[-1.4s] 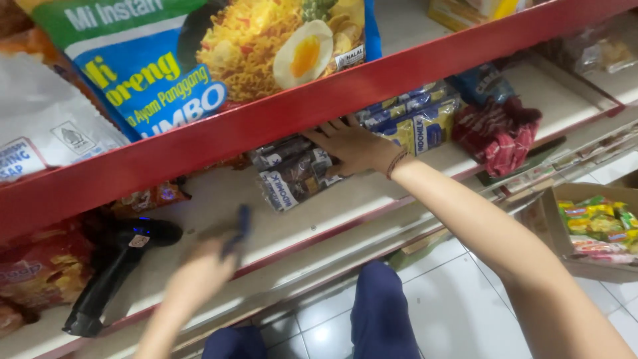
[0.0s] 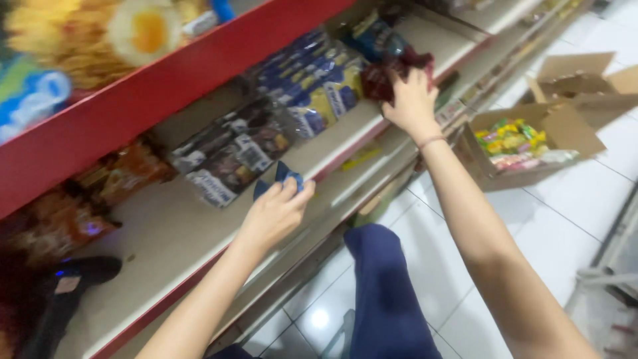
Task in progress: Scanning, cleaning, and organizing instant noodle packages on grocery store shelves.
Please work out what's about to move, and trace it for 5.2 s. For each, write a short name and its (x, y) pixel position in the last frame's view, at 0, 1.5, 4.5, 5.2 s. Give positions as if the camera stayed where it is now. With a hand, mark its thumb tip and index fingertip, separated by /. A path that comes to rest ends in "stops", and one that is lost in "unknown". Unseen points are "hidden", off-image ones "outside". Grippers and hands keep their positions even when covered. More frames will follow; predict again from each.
blue cloth: (280, 181) (415, 78) (453, 58) (223, 291)
red checked cloth: (397, 75) (453, 266) (446, 261) (435, 155)
left hand: (296, 212)/(300, 193) (423, 118)/(422, 112) (453, 95)/(451, 82) (210, 339)/(217, 298)
right hand: (386, 105)/(392, 69) (458, 286)/(464, 274) (451, 279)/(457, 268) (466, 160)/(468, 149)

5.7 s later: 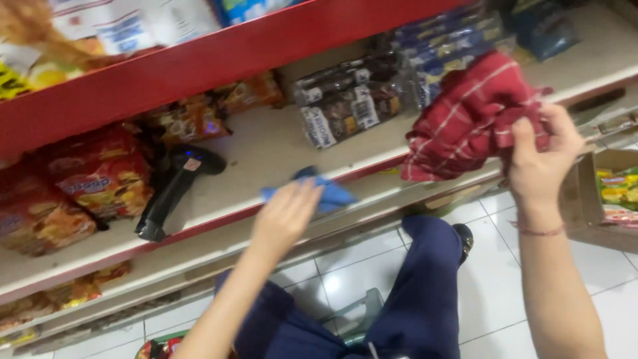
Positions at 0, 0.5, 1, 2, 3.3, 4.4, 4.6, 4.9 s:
blue cloth: (317, 192) (253, 199) (286, 213) hidden hidden hidden hidden (247, 231)
red checked cloth: (474, 118) (538, 134) (490, 133) (347, 156) outside (392, 165) (311, 186) (318, 166)
left hand: (304, 209)/(314, 186) (253, 226)/(259, 213) (286, 233)/(280, 211) (339, 192)/(331, 166) (619, 84)/(634, 73) (357, 200)/(377, 180) (277, 229)/(292, 212) (310, 205)/(319, 172)
right hand: (518, 118)/(521, 114) (594, 151)/(608, 137) (559, 141)/(546, 140) (388, 179)/(350, 163) outside (398, 186)/(397, 175) (337, 211)/(337, 202) (361, 171)/(346, 159)

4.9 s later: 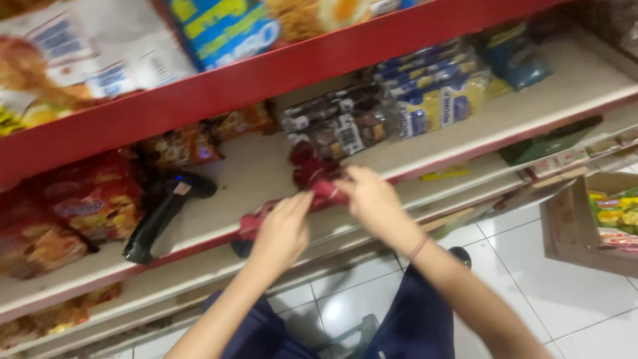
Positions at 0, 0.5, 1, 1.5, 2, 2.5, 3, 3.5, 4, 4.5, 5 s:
red checked cloth: (309, 187) (334, 178) (193, 255) (150, 273) (221, 241) (251, 206) (254, 179) (215, 192) (258, 228) (160, 263) (39, 324)
black barcode scanner: (166, 209) (166, 209) (166, 209) (182, 208) (356, 282) (340, 230) (329, 232) (332, 218) (344, 218) stops
left hand: (300, 225)/(310, 193) (358, 209)/(335, 168) (217, 268)/(184, 266) (161, 261)/(137, 261) (251, 230)/(245, 217) (264, 207)/(265, 186) (267, 167)/(260, 162) (229, 186)/(219, 184) (262, 235)/(260, 216) (169, 276)/(153, 259) (60, 291)/(45, 306)
right hand: (350, 193)/(336, 182) (382, 181)/(368, 177) (227, 187)/(186, 165) (220, 185)/(195, 175) (376, 289)/(359, 266) (356, 239)/(350, 222) (335, 210)/(327, 195) (343, 215)/(334, 200) (310, 243)/(301, 234) (200, 236)/(175, 223) (129, 242)/(82, 236)

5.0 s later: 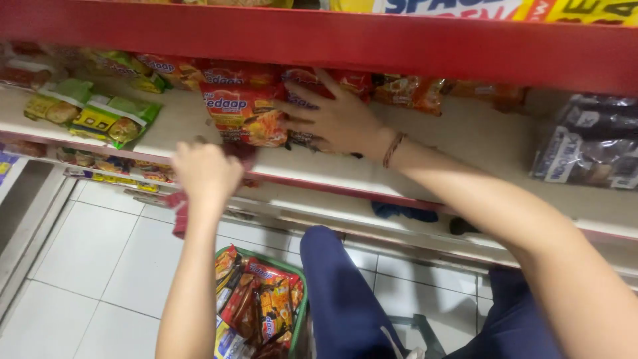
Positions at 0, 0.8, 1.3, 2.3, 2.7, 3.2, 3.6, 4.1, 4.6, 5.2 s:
blue cloth: (404, 211) (404, 211) (404, 211) (404, 211) (404, 211) (404, 211) (404, 211) (404, 211) (413, 196) (530, 271)
red checked cloth: (209, 179) (326, 192) (312, 171) (631, 249) (478, 243) (346, 172) (337, 183) stops
orange and black noodle packet: (276, 304) (276, 304) (276, 304) (276, 304) (276, 304) (276, 304) (268, 301) (358, 282) (490, 304) (531, 328)
left hand: (232, 160)/(216, 166) (341, 203)/(348, 202) (315, 187)/(303, 174) outside (444, 277)/(437, 237) (239, 307)/(221, 297) (278, 314)/(249, 314) (353, 290)/(332, 275) (410, 202)/(411, 173) (501, 307)/(521, 292)
right hand: (308, 147)/(278, 121) (317, 142)/(282, 115) (333, 191)/(311, 161) outside (490, 253)/(498, 235) (354, 168)/(362, 160) (343, 218)/(345, 191) (392, 299)/(392, 270) (508, 306)/(492, 280) (538, 313)/(531, 287)

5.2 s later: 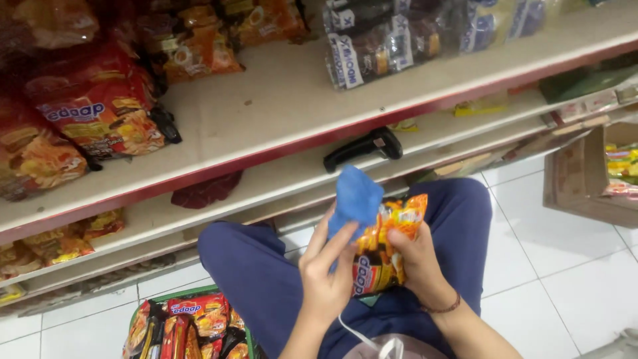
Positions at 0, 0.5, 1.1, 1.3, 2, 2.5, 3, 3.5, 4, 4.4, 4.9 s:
blue cloth: (355, 199) (372, 232) (343, 190) (353, 194) (385, 207) (312, 222) (364, 277) (372, 231) (336, 220) (358, 249) (296, 185)
orange and black noodle packet: (387, 246) (382, 232) (376, 223) (384, 210) (356, 203) (361, 214) (374, 224) (364, 212) (375, 240) (407, 223) (411, 227)
left hand: (348, 243)/(354, 221) (373, 260)/(356, 242) (357, 214)/(354, 183) (367, 224)/(375, 208) (383, 241)/(393, 217) (356, 252)/(320, 212) (352, 292)/(359, 271) (384, 264)/(384, 241) (356, 277)/(329, 233) (358, 285)/(356, 252) (294, 204)/(285, 168)
right hand: (388, 230)/(381, 211) (392, 225)/(388, 220) (409, 219)/(384, 216) (416, 198)/(384, 196) (405, 209)/(383, 203) (430, 185)/(390, 172) (400, 202)/(377, 200) (401, 202)/(377, 186) (414, 205)/(383, 200) (455, 198)/(421, 190) (446, 203)/(419, 193)

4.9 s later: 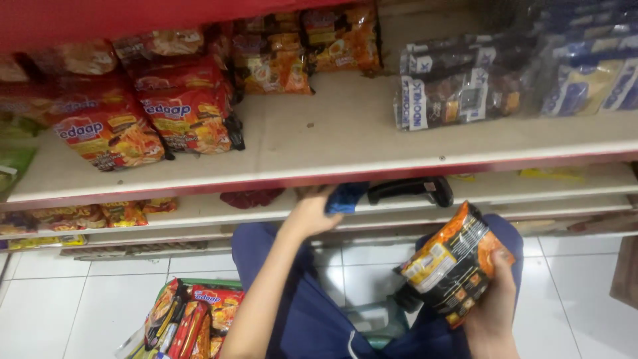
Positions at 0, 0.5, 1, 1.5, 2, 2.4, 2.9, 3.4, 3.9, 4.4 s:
red checked cloth: (251, 198) (316, 222) (419, 262) (361, 255) (438, 292) (408, 199) (402, 226) (291, 197) (303, 198) (303, 198)
orange and black noodle packet: (457, 264) (408, 258) (391, 220) (436, 238) (420, 232) (417, 274) (410, 290) (432, 256) (394, 230) (432, 254)
left hand: (339, 214)/(337, 178) (316, 239)/(304, 231) (404, 299)/(398, 255) (368, 276)/(341, 254) (423, 337)/(418, 300) (401, 233)/(388, 210) (391, 251)/(384, 229) (302, 190)/(291, 167) (383, 254)/(364, 217) (394, 236)/(385, 215)
right hand: (503, 249)/(473, 232) (445, 247)/(425, 233) (433, 243)/(419, 227) (504, 242)/(456, 216) (450, 246)/(435, 229) (437, 265)/(401, 242) (432, 291)/(399, 265) (464, 232)/(423, 214) (453, 238)/(441, 220) (465, 263)/(472, 245)

